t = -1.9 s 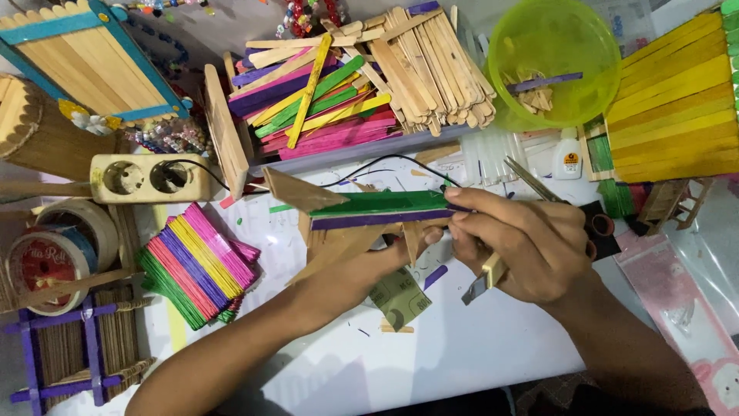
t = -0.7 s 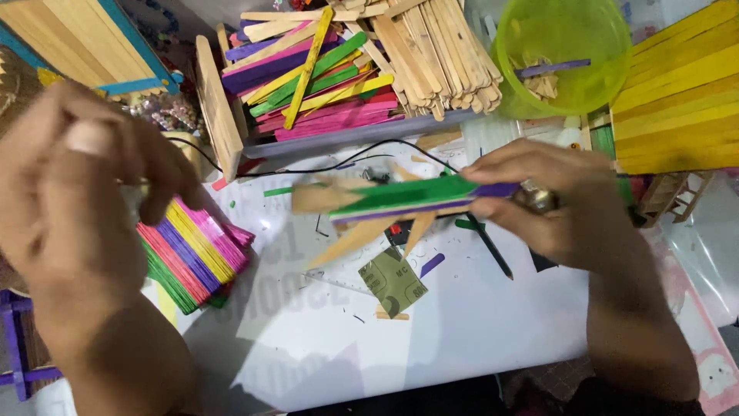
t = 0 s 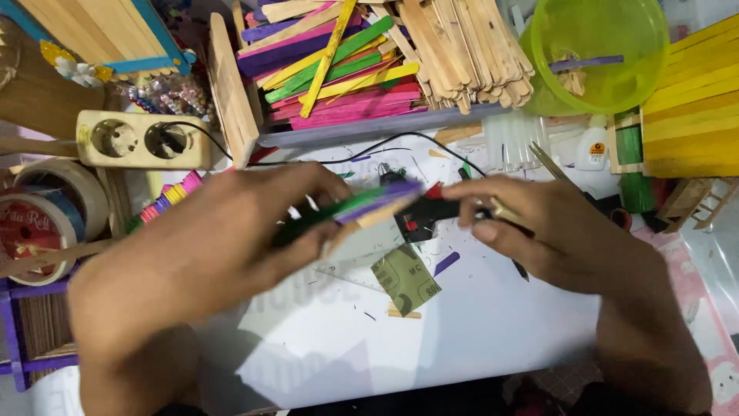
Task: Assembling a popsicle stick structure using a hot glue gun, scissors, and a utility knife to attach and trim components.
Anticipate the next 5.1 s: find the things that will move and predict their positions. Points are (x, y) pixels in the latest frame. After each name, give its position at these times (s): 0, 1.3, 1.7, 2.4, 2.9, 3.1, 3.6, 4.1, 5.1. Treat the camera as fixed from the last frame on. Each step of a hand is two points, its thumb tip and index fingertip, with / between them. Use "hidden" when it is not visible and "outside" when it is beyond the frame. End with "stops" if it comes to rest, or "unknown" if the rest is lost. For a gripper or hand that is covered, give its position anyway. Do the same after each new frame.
green and purple popsicle stick airplane: (329, 220) (291, 210) (307, 222) (333, 203) (353, 190) (339, 205) (335, 198) (331, 197) (337, 204)
cream utility knife: (502, 211) (410, 272) stops
purple popsicle stick: hidden hidden hidden hidden (445, 176) (442, 181) (439, 185) (438, 187) (422, 206)
left hand: (336, 237)/(340, 208) (289, 229)/(287, 211) (317, 243)/(316, 235) (334, 224)/(340, 203) (334, 226)/(360, 195) (321, 226)/(360, 191) (318, 235)/(349, 185) (318, 238)/(345, 187) (328, 230)/(339, 202)
right hand: (471, 233)/(443, 203) (283, 49)/(282, 44) (300, 58)/(286, 51) unknown

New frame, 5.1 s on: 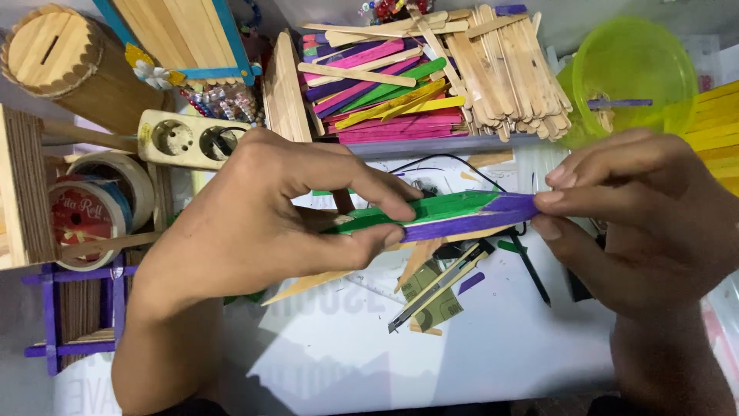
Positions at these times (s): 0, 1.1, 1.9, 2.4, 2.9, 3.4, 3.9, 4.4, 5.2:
green and purple popsicle stick airplane: (410, 215) (413, 213) (404, 211) (359, 233) (358, 237) (396, 239) stops
purple popsicle stick: (479, 223) (490, 217) (477, 215) (530, 178) (470, 211) (454, 199) (436, 203) (421, 217) (447, 233)
black-handled scissors: (625, 241) (625, 241) (625, 241) (625, 241) (625, 241) (625, 241) (625, 241) (612, 234) (577, 297)
left hand: (399, 238)/(410, 213) (391, 232)/(406, 217) (399, 229)/(407, 212) (358, 249)/(385, 228) (377, 249)/(393, 207) (436, 200)/(432, 184) (428, 203)/(416, 190) (434, 213)/(445, 175) (466, 245)/(487, 220)
right hand: (537, 207)/(549, 199) (544, 209)/(547, 185) (518, 209)/(524, 200) (546, 189)/(561, 168) (527, 221)/(514, 211) (514, 221)/(516, 185) (522, 279)/(507, 258) (609, 267)/(606, 236) (542, 350)/(573, 280)

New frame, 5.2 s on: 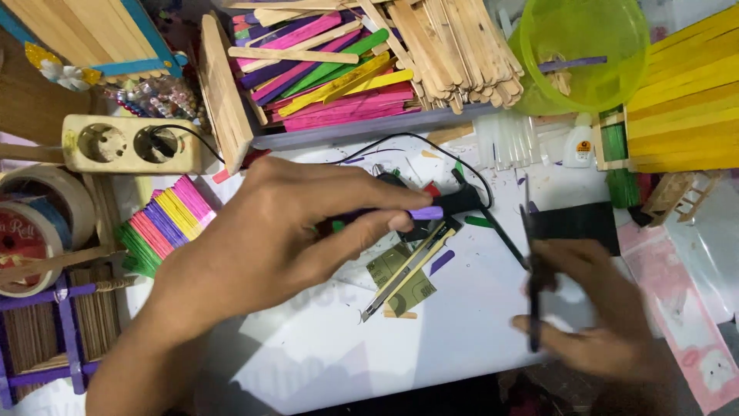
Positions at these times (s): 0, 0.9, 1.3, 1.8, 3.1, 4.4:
green and purple popsicle stick airplane: (327, 226) (327, 226) (327, 226) (327, 226) (332, 225) (354, 253)
purple popsicle stick: (387, 215) (435, 230) (433, 226) (410, 182) (428, 239) (437, 254)
black-handled scissors: (533, 266) (458, 264) (454, 259) (504, 242) (478, 227) (451, 224)
left hand: (406, 225)/(429, 196) (416, 241)/(447, 215) (416, 237)/(445, 212) (404, 191)/(437, 155) (327, 246)/(338, 216) (363, 256)/(400, 258)
right hand: (516, 319)/(540, 247) (441, 334)/(456, 255) (434, 325)/(448, 256) (469, 315)/(483, 223) (456, 263)/(464, 221) (479, 258)/(437, 214)

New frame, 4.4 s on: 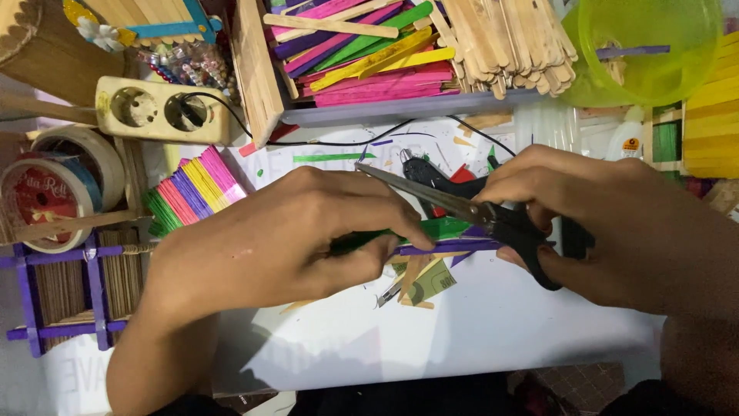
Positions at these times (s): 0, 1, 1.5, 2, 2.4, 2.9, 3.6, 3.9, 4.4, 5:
green and purple popsicle stick airplane: (387, 237) (398, 211) (412, 204) (420, 214) (411, 223) (390, 239) (366, 239) (366, 206) (412, 215) (442, 250)
purple popsicle stick: (468, 246) (479, 220) (474, 207) (477, 218) (478, 221) (479, 218) (456, 181) (455, 168) (535, 242) (564, 301)
black-handled scissors: (485, 216) (658, 117) (568, 129) (554, 157) (552, 163) (507, 174) (594, 206) (569, 230) (568, 234) (549, 247)
left hand: (394, 242)/(432, 246) (392, 240)/(407, 219) (394, 234)/(407, 210) (401, 243)/(421, 226) (398, 249)/(412, 229) (413, 249)/(451, 232) (368, 221)/(418, 187) (368, 221)/(409, 180) (426, 214)/(445, 216) (453, 264)/(478, 270)
right hand: (509, 254)/(468, 205) (568, 212)/(625, 106) (499, 218)/(530, 145) (502, 220)/(526, 155) (501, 227)/(527, 162) (475, 233)/(483, 183) (526, 291)/(560, 205) (516, 294)/(554, 223) (525, 237)/(581, 196) (503, 217)/(571, 215)

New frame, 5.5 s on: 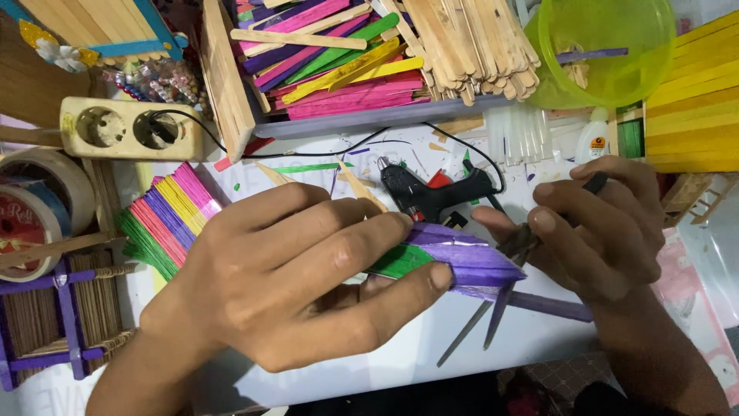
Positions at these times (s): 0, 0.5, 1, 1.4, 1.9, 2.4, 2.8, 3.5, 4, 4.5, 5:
green and purple popsicle stick airplane: (398, 258) (403, 261) (396, 255) (397, 255) (396, 257) (388, 248) (381, 242) (330, 211) (287, 174) stops
purple popsicle stick: (517, 299) (514, 306) (511, 296) (509, 295) (508, 300) (502, 284) (495, 272) (400, 200) (404, 208) (410, 206) (416, 211)
black-handled scissors: (520, 245) (516, 248) (525, 249) (518, 246) (514, 245) (506, 245) (499, 248) (426, 215) (422, 238) (428, 240) (430, 242)
left hand: (422, 260)/(436, 271) (426, 259)/(441, 273) (416, 255)/(436, 264) (413, 259)/(437, 263) (419, 258)/(436, 267) (411, 251)/(433, 252) (400, 239)/(429, 237) (354, 220)/(359, 210) (376, 223)/(378, 222) (387, 224)/(404, 203) (392, 225)/(400, 221)
right hand: (480, 217)/(534, 217) (482, 232)/(515, 215) (491, 235)/(529, 212) (474, 225)/(519, 215) (490, 235)/(508, 211) (482, 242)/(495, 209) (483, 248)/(490, 208) (430, 290)/(428, 218) (423, 326)/(411, 251) (414, 327)/(411, 253) (412, 330)/(411, 249)

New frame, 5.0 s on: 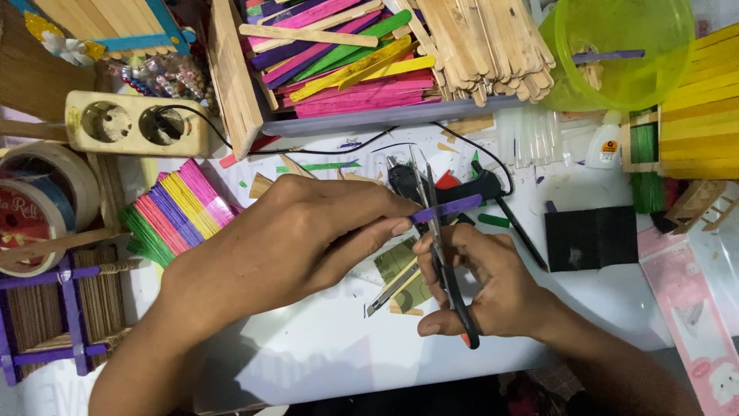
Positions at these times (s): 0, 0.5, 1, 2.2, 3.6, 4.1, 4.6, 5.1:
green and purple popsicle stick airplane: (294, 176) (294, 176) (294, 176) (294, 176) (351, 216) (354, 209) (384, 230) (396, 237)
purple popsicle stick: (427, 215) (432, 220) (435, 219) (391, 193) (457, 186) (455, 223) (430, 233) (422, 246)
black-handled scissors: (439, 245) (442, 246) (445, 246) (495, 216) (485, 257) (485, 257) (485, 257) hidden
left hand: (404, 230)/(410, 224) (407, 235)/(414, 228) (409, 235)/(416, 229) (382, 219)/(396, 182) (345, 227)/(359, 205) (371, 220)/(377, 191) (383, 246)/(414, 218) (377, 261)/(424, 228)
right hand: (418, 334)/(419, 252) (417, 331)/(420, 254) (415, 330)/(421, 249) (490, 272)/(503, 207) (462, 201)/(456, 180) (477, 220)/(460, 203) (469, 237)/(447, 232) (453, 251)/(450, 256)

